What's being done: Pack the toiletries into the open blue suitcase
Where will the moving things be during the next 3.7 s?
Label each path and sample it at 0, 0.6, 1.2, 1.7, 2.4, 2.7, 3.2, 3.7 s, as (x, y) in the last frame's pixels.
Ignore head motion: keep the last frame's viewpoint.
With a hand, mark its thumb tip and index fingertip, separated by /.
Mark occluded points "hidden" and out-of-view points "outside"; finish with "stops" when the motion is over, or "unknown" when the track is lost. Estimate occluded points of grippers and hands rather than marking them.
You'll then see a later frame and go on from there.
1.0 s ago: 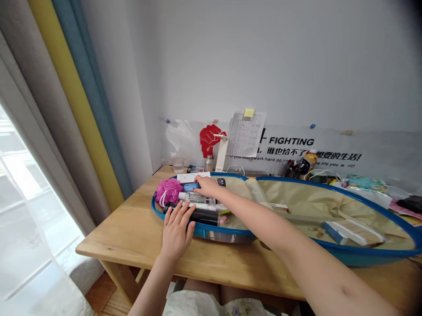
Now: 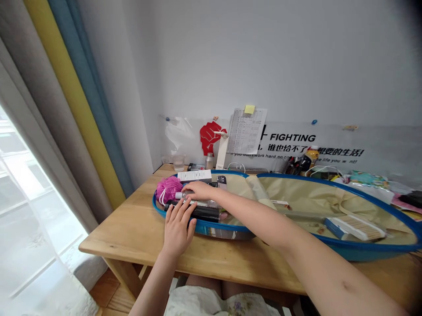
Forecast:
small slim white box: (280, 204) (280, 204) (280, 203) (279, 176) (223, 189) (219, 191) stops
right hand: (186, 197)/(180, 193) (243, 168)/(239, 168) (285, 207)/(281, 205) (283, 180)/(280, 178) (221, 186)/(220, 182) (219, 189)/(216, 186) (235, 171)/(233, 170) (284, 208)/(294, 211)

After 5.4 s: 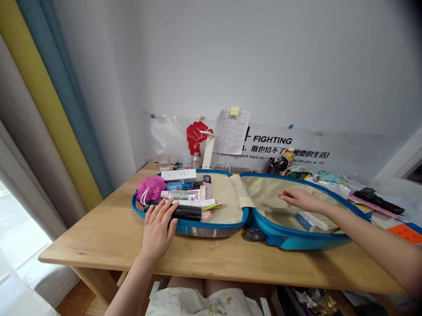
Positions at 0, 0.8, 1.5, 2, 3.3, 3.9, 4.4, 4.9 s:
small thin pink stick: (280, 194) (211, 181) (210, 186) (208, 190) (209, 190) (211, 186) (211, 186) (211, 189)
right hand: (276, 197)/(283, 199) (209, 184)/(215, 180) (208, 182)/(208, 182) (204, 187)/(209, 189) (208, 193)/(209, 190) (210, 180)/(207, 178) (210, 186)/(206, 179) (208, 185)/(210, 189)

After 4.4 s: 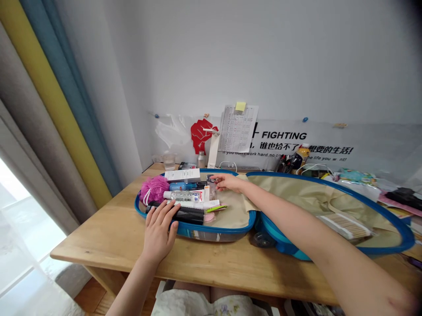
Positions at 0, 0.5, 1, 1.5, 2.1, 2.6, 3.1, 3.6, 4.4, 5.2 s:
pack of cotton swabs: (345, 226) (345, 226) (345, 226) (345, 226) (345, 226) (351, 228) (268, 209) (207, 195) stops
blue and white box: hidden hidden hidden hidden hidden (341, 232) (341, 232) (341, 232) (341, 232) (290, 183)
right hand: (214, 187)/(210, 179) (212, 186)/(214, 190) (212, 192)/(212, 189) (214, 193)/(212, 192) (219, 175)/(216, 175) (318, 212)/(323, 209) unknown

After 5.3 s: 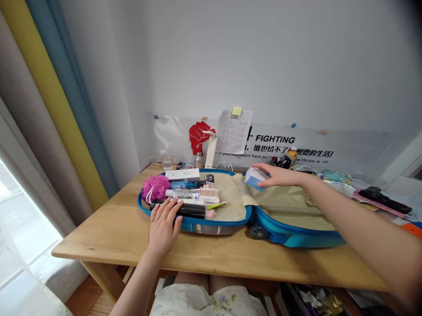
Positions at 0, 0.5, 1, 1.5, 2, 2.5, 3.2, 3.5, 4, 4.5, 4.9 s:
blue suitcase: (252, 210) (252, 210) (252, 210) (252, 210) (252, 210) (220, 207) (197, 206) stops
blue and white box: (256, 178) (208, 193) (208, 194) (210, 193) (210, 193) (210, 193) (210, 193) (163, 186) (171, 177) (262, 205) (278, 218)
left hand: (179, 215)/(182, 202) (179, 215)/(182, 201) (179, 215)/(182, 199) (202, 225)/(208, 211) (228, 223)/(230, 222) (185, 220)/(190, 220) (156, 198)/(159, 198) (170, 187)/(154, 179) (173, 179)/(161, 170) (266, 211)/(260, 194) (283, 232)/(275, 209)
right hand: (258, 183)/(252, 166) (212, 204)/(202, 183) (210, 206)/(200, 186) (272, 204)/(263, 190) (321, 236)/(315, 234) (281, 235)/(275, 233) (296, 223)/(287, 210) (323, 216)/(304, 204) (314, 228)/(304, 212) (313, 231)/(304, 215) (314, 231)/(303, 216)

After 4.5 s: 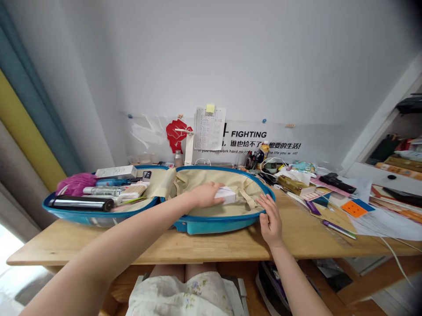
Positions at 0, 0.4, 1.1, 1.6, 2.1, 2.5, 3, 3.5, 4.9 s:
blue suitcase: (167, 200) (167, 200) (153, 201) (149, 200) stops
blue and white box: (226, 195) (241, 206) (226, 207) (232, 205) (230, 204) (227, 204) stops
long white box: (116, 173) (116, 173) (116, 173) (116, 173) (116, 173) (116, 173) (111, 166) (132, 142) (201, 199)
left hand: (223, 199)/(222, 185) (241, 217)/(238, 198) (221, 219)/(224, 201) (224, 216)/(229, 202) (232, 205)/(229, 194) (150, 166)/(146, 160) (120, 172)/(117, 168) (133, 151)/(128, 138) (204, 208)/(208, 194)
right hand: (261, 213)/(255, 200) (262, 213)/(255, 201) (242, 219)/(244, 202) (242, 214)/(238, 200) stops

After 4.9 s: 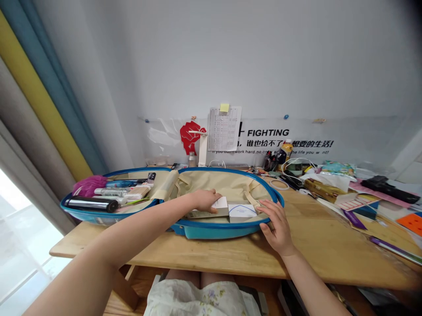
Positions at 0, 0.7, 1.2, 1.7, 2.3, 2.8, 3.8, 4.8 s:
pack of cotton swabs: (138, 191) (138, 191) (138, 191) (138, 191) (138, 191) (138, 191) (140, 190) (233, 200)
long white box: (212, 206) (205, 218) stops
black cylindrical bottle: (91, 205) (91, 205) (92, 204) (98, 193) (212, 212) (210, 220) stops
left hand: (217, 213)/(221, 198) (194, 181)/(197, 176) (96, 203)/(108, 195) (110, 196)/(116, 183) (217, 216)/(221, 196) (210, 221)/(217, 212) (149, 192)/(134, 183) (230, 213)/(233, 185)

